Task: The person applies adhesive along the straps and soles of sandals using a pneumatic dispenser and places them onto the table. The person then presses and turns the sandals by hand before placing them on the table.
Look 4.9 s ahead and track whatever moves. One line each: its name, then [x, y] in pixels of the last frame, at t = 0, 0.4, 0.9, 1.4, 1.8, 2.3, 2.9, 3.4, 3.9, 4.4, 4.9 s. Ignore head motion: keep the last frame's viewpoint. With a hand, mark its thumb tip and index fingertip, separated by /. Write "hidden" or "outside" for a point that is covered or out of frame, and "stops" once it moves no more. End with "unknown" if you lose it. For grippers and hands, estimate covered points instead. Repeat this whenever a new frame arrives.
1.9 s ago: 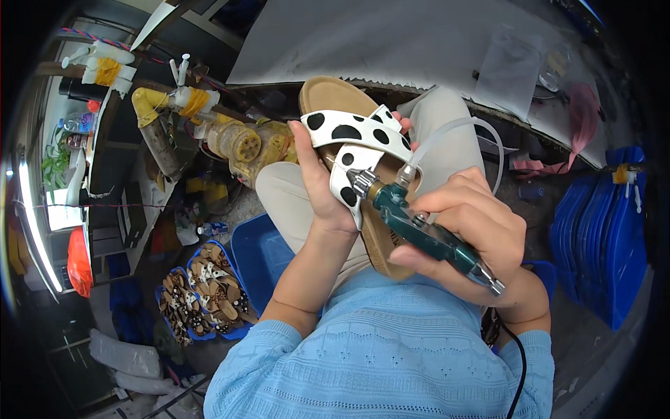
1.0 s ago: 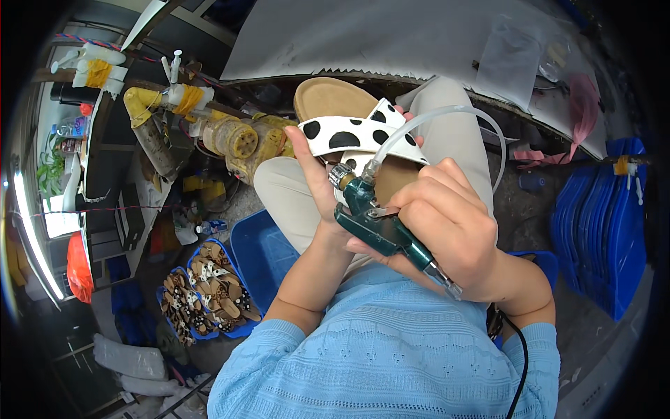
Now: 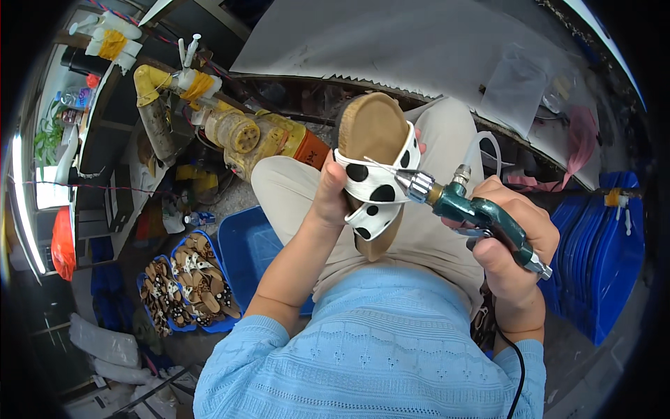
green pneumatic dispenser gun: [473, 213] [466, 213] [465, 202] [516, 119] [506, 96] [512, 99] stops
white polka-dot sandal: [375, 176] [383, 177] [380, 175] [317, 159] [323, 96] hidden hidden hidden hidden hidden hidden
white polka-dot sandal: hidden hidden hidden hidden hidden hidden hidden [436, 102] [385, 154] [385, 192] [394, 184]
left hand: [324, 168]/[389, 106] [348, 194]/[390, 111] [357, 211]/[371, 108] [262, 137]/[319, 104] [205, 58]/[342, 7] unknown
right hand: [447, 259]/[472, 237] [441, 250]/[465, 237] [463, 227]/[465, 217] [504, 120]/[517, 125] [505, 110]/[509, 99] [521, 116]/[529, 114] [564, 118]/[546, 94] [472, 163]/[437, 155] [411, 211]/[396, 205] [416, 239]/[404, 232] [421, 222]/[402, 223]

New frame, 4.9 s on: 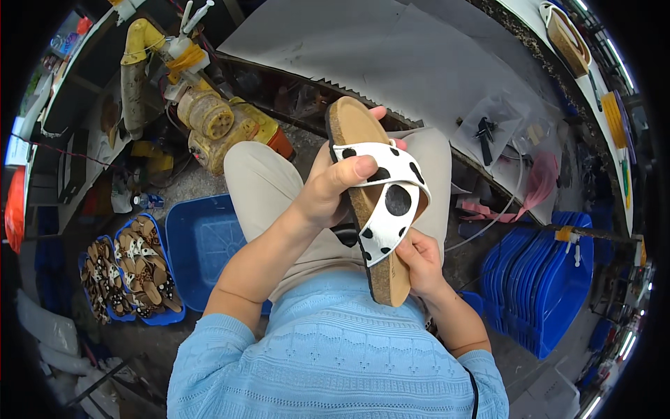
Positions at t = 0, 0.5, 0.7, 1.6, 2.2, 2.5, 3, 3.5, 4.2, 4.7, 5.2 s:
white polka-dot sandal: [377, 199] [389, 184] [410, 206] [496, 203] [572, 45] stops
white polka-dot sandal: outside outside outside outside outside outside outside [388, 146] [418, 193] [401, 231] [408, 246]
left hand: [360, 150]/[384, 113] [381, 198]/[382, 180] [396, 218]/[401, 203] [483, 215]/[495, 181] [449, 12]/outside [397, 61]/[405, 39] [327, 25]/[346, 2] [389, 170]/[389, 134] [410, 237]/[423, 180] [350, 175]/[410, 188] [349, 205]/[402, 207]
right hand: [397, 238]/[378, 236] [410, 238]/[417, 216] [485, 199]/[474, 185] [546, 260]/[528, 204] unknown

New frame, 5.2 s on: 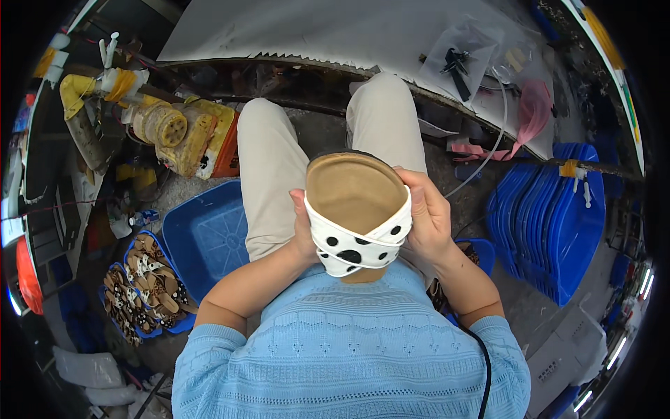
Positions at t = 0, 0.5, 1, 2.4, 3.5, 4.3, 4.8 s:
white polka-dot sandal: [358, 218] [386, 210] [523, 203] hidden hidden hidden hidden
white polka-dot sandal: hidden hidden hidden hidden [333, 94] [326, 152] [298, 175]
left hand: [281, 185]/[359, 169] [351, 194]/[400, 163] [402, 116]/[410, 124] unknown
right hand: [414, 192]/[383, 174] [433, 149]/[410, 125] [580, 213]/[583, 203] [509, 160]/[507, 155] [387, 141]/[350, 139] [369, 165]/[341, 180] [356, 198]/[339, 198]

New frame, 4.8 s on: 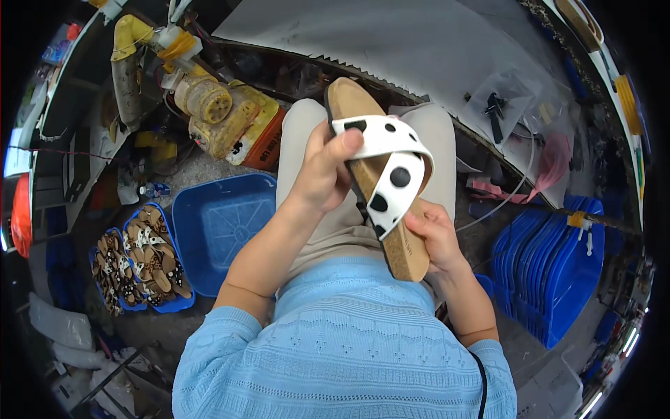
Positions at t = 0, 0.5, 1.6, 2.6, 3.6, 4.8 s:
white polka-dot sandal: [380, 176] [383, 159] [557, 273] hidden hidden hidden
leopard-print sandal: hidden hidden hidden hidden [519, 47] [376, 174]
left hand: [355, 133]/[373, 99] [330, 124]/[352, 76] [509, 249]/[567, 202] unknown
right hand: [405, 211]/[387, 209] [419, 210]/[431, 184] [571, 302]/[582, 303] [524, 254]/[525, 251] [484, 121]/[455, 87] [401, 232]/[378, 216]

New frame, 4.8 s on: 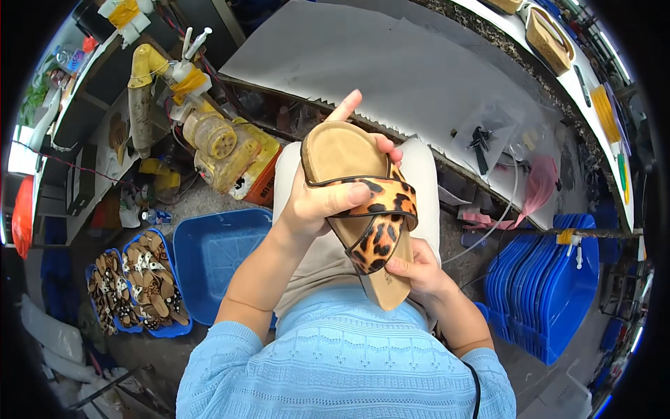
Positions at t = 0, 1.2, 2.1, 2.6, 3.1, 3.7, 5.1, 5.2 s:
leopard-print sandal: [363, 209] [429, 203] [467, 211] [483, 240] [497, 292] [444, 381] hidden hidden
leopard-print sandal: hidden hidden hidden hidden hidden hidden [396, 131] [385, 150]
left hand: [360, 185]/[359, 100] [429, 254]/[398, 158] [434, 229]/[400, 135] [487, 246]/[449, 160] [498, 300]/[490, 211] [340, 117]/[336, 90] [353, 205]/[344, 129] [353, 192]/[377, 145]
right hand: [388, 260]/[368, 247] [472, 219]/[488, 166] [503, 246]/[510, 230] [493, 286]/[511, 283] [494, 326]/[515, 319] [445, 378]/[449, 374] [420, 187]/[391, 180] [410, 205]/[383, 196]

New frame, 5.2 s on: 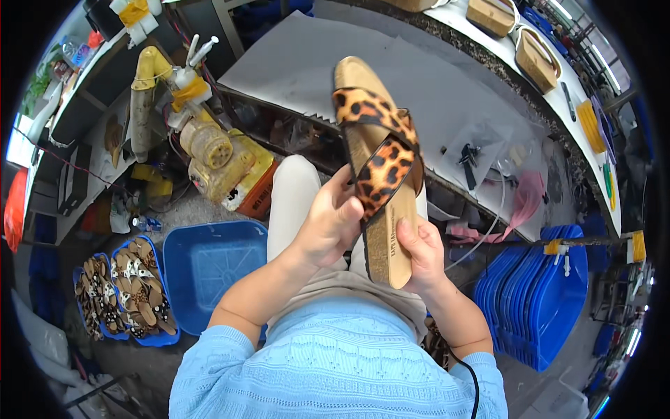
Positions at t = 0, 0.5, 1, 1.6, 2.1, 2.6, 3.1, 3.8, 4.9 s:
leopard-print sandal: [379, 168] [382, 192] [367, 218] [381, 211] [387, 209] [396, 195] [399, 209] [515, 342] hidden
left hand: [353, 205]/[373, 163] [396, 233]/[400, 186] [354, 196]/[373, 129] [369, 153]/[375, 134] [343, 130]/[379, 136] [340, 164]/[376, 172] [403, 223]/[394, 197] [417, 204]/[435, 170] [283, 55]/[246, 50]
right hand: [404, 219]/[378, 210] [391, 249]/[370, 239] [392, 264]/[375, 248] [406, 256]/[382, 249] [409, 247]/[387, 249] [393, 241]/[410, 218] [389, 269]/[413, 239] [532, 356]/[531, 355] [447, 222]/[438, 213]

